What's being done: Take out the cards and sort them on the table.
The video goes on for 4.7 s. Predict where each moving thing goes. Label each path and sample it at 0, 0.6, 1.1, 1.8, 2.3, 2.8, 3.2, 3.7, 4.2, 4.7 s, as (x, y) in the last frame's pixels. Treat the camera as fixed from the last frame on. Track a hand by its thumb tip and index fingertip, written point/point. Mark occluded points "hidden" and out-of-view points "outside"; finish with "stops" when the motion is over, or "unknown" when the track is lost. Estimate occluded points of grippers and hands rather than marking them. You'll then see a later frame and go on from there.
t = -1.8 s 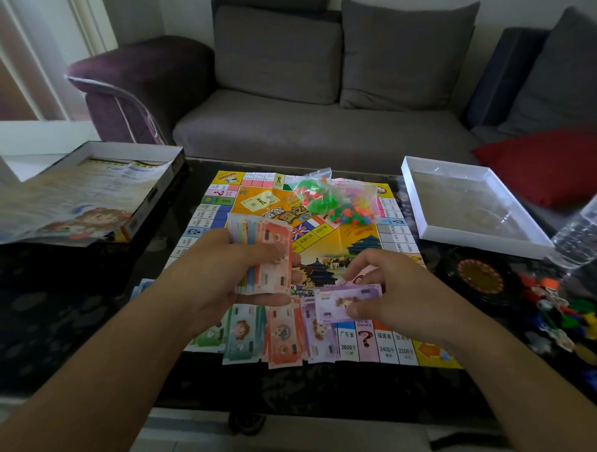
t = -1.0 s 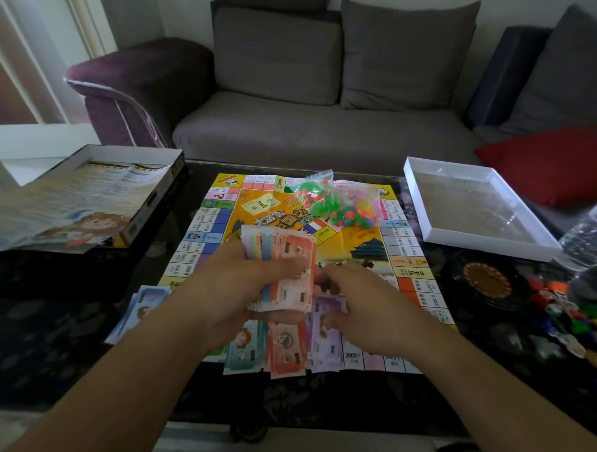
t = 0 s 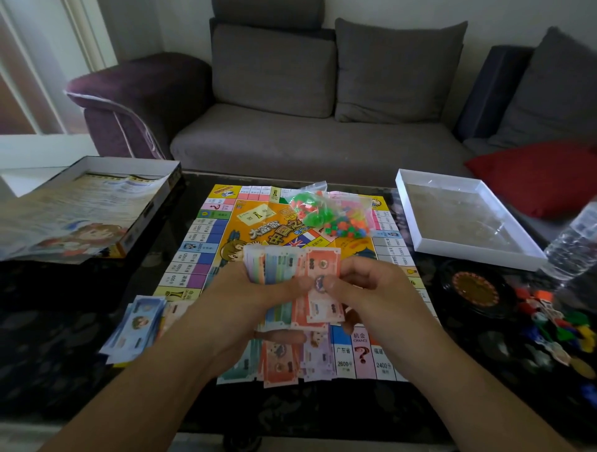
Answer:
stack of play money: (273, 284) (236, 268) (272, 283) (224, 255) (213, 253) (260, 277) (195, 249) (182, 237) (191, 242) (206, 247)
red play banknote: (323, 285) (279, 344) (276, 353) stops
teal play banknote: hidden (249, 268) (298, 286) (292, 319) (228, 347) (231, 355) stops
green play banknote: hidden hidden hidden (241, 256) (230, 255) (287, 284) (264, 316) (197, 340) (203, 346) (203, 346)
orange play banknotes: hidden hidden hidden hidden hidden hidden (210, 250) (199, 237) (209, 241) (222, 248)
left hand: (311, 282)/(313, 269) (262, 255)/(265, 250) (300, 284)/(305, 268) (248, 252)/(250, 241) (236, 250)/(240, 240) (285, 275)/(292, 265) (221, 244)/(223, 235) (206, 231)/(203, 222) (214, 237)/(213, 227) (230, 243)/(231, 233)
right hand: (326, 279)/(324, 286) (284, 324)/(295, 326) (310, 278)/(313, 291) (297, 308)/(291, 304) (248, 323)/(260, 323) (297, 271)/(303, 286) (267, 304)/(280, 303) (200, 331)/(220, 310) (219, 392)/(226, 313) (225, 390)/(222, 317)

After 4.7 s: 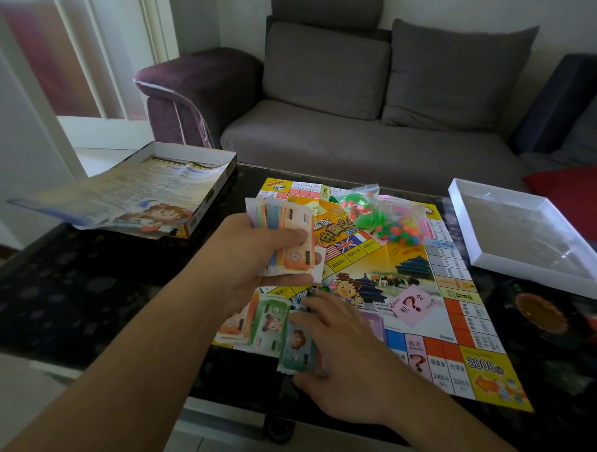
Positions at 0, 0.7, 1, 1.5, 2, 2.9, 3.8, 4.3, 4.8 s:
stack of play money: (283, 236) (323, 265) (320, 261) (313, 262) (222, 219) (322, 265) (320, 262) (315, 262) (317, 268)
orange play banknotes: (298, 239) (352, 278) (361, 279) (351, 278) (270, 305) hidden hidden hidden hidden
blue play banknotes: hidden hidden hidden hidden (235, 223) (345, 280) (369, 285) (375, 284) (356, 286)
left hand: (307, 235)/(306, 225) (356, 266)/(359, 258) (346, 267)/(350, 255) (342, 268)/(342, 254) (243, 221)/(232, 210) (349, 265)/(353, 258) (347, 268)/(350, 258) (350, 266)/(353, 257) (350, 274)/(351, 265)
right hand: (288, 375)/(285, 305) (364, 262)/(366, 277) (366, 263)/(362, 271) (356, 264)/(359, 281) (279, 294)/(283, 310) (353, 262)/(356, 275) (372, 265)/(364, 266) (377, 267)/(368, 259) (359, 271)/(350, 267)

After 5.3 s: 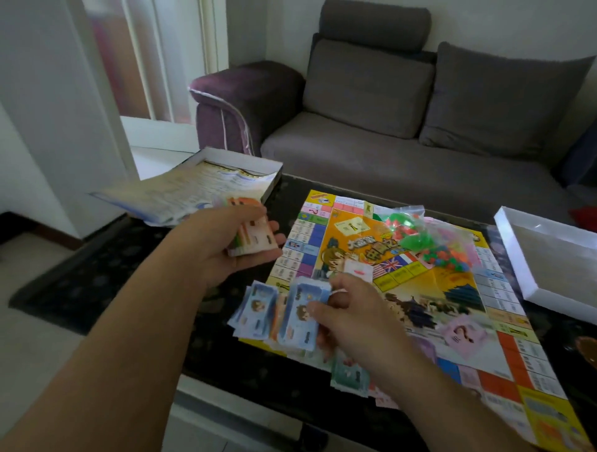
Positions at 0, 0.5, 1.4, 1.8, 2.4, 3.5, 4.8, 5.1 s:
stack of play money: (248, 226) (271, 214) (401, 293) (356, 270) (298, 232) (406, 293) (397, 281) (394, 279)
blue play banknotes: (303, 314) (248, 308) (268, 298) stops
orange play banknotes: (256, 225) (272, 212) (465, 319) (445, 333) (309, 318) hidden hidden hidden
green play banknotes: hidden hidden hidden (375, 275) (311, 235) (456, 312) (468, 302) (464, 306)
left hand: (268, 213)/(266, 213) (282, 213)/(278, 202) (439, 304)/(438, 298) (386, 274)/(384, 270) (314, 234)/(312, 226) (429, 306)/(437, 294) (420, 278)/(426, 277) (428, 291)/(436, 279)
right hand: (307, 301)/(312, 291) (270, 291)/(278, 270) (440, 296)/(436, 302) (429, 315)/(429, 319) (306, 296)/(315, 290) (438, 294)/(433, 294) (450, 288)/(446, 279) (444, 291)/(439, 280)

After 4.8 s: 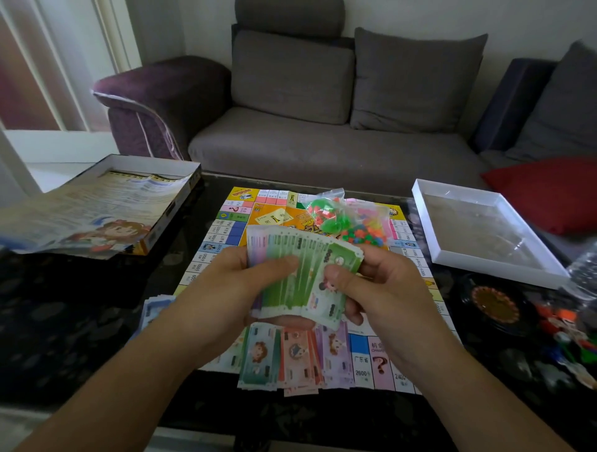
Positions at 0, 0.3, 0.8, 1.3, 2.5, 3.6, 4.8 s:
stack of play money: (278, 272) (273, 271) (270, 270) (269, 267) (223, 241) (284, 280) (274, 275)
green play banknotes: (328, 283) (324, 288) (326, 286) (333, 278) (294, 309) (222, 354) (222, 354)
teal play banknotes: hidden hidden hidden hidden (236, 248) (308, 304) (326, 299)
left hand: (295, 266)/(308, 262) (304, 277)/(313, 263) (302, 277)/(310, 262) (297, 265)/(310, 255) (241, 236)/(241, 235) (306, 280)/(317, 278) (298, 276)/(313, 274)
right hand: (330, 270)/(325, 261) (324, 274)/(318, 264) (326, 274)/(319, 260) (336, 271)/(329, 269) (302, 293)/(302, 283) (310, 278)/(311, 281) (328, 276)/(326, 276)

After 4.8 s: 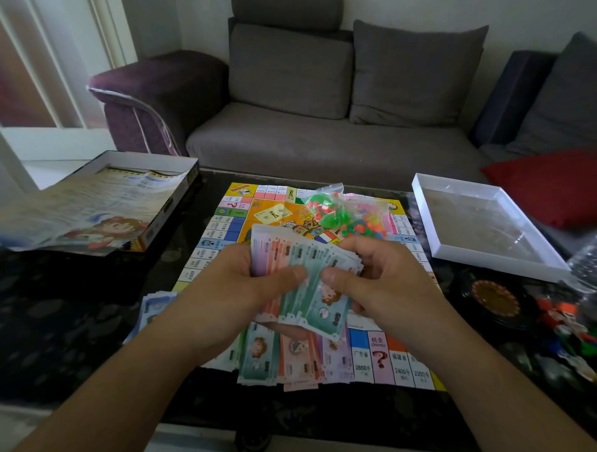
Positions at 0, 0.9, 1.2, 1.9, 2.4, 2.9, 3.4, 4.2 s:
stack of play money: (272, 270) (230, 253) (225, 256) (273, 280) (258, 275) (259, 270) (283, 283) (278, 275)
teal play banknotes: (325, 294) (299, 305) (259, 350) (257, 358) stops
red play banknotes: hidden (238, 259) (232, 259) (303, 291) (324, 284) (299, 353) (301, 359) (301, 359)
purple play banknotes: hidden hidden hidden hidden (266, 278) (269, 274) (318, 291) (312, 296)
left hand: (297, 271)/(312, 269) (253, 254)/(256, 250) (244, 254)/(249, 248) (302, 283)/(315, 281) (285, 272)/(288, 276) (274, 275)/(285, 268) (301, 277)/(316, 272) (310, 277)/(318, 269)
right hand: (326, 271)/(325, 271) (312, 290)/(314, 285) (265, 323)/(263, 312) (310, 270)/(312, 267) (335, 272)/(335, 275) (302, 314)/(310, 298) (324, 271)/(327, 271) (321, 273)/(317, 272)

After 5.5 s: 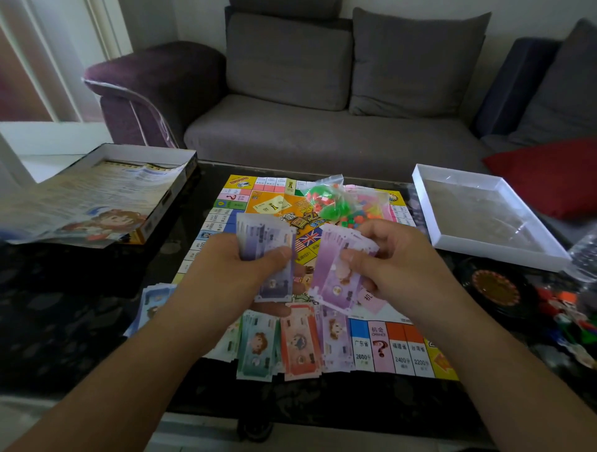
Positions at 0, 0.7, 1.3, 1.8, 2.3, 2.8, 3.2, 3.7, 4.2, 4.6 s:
stack of play money: (266, 256) (274, 263) (296, 277) (290, 272) (284, 268) (286, 269) (283, 263) (289, 269) (310, 288) (340, 309)
purple play banknotes: (340, 268) (338, 344) (351, 349) stops
indigo play banknotes: (276, 261) (283, 270) (327, 284) (330, 286) (334, 287) (334, 287) (371, 278) (406, 347) (384, 361) (384, 361)
left hand: (286, 250)/(293, 255) (294, 259)/(301, 260) (313, 272)/(331, 268) (309, 265)/(324, 281) (326, 259)/(304, 289) (324, 254)/(311, 287) (300, 254)/(308, 267) (304, 258)/(308, 266) (327, 276)/(322, 292) (347, 295)/(357, 305)
right hand: (346, 253)/(346, 253) (326, 326)/(339, 294) (335, 262)/(336, 267) (334, 265)/(332, 267) (338, 263)/(337, 266) (337, 264)/(332, 262) (371, 258)/(370, 258) (387, 328)/(381, 312) (378, 318)/(375, 299) (354, 282)/(361, 294)

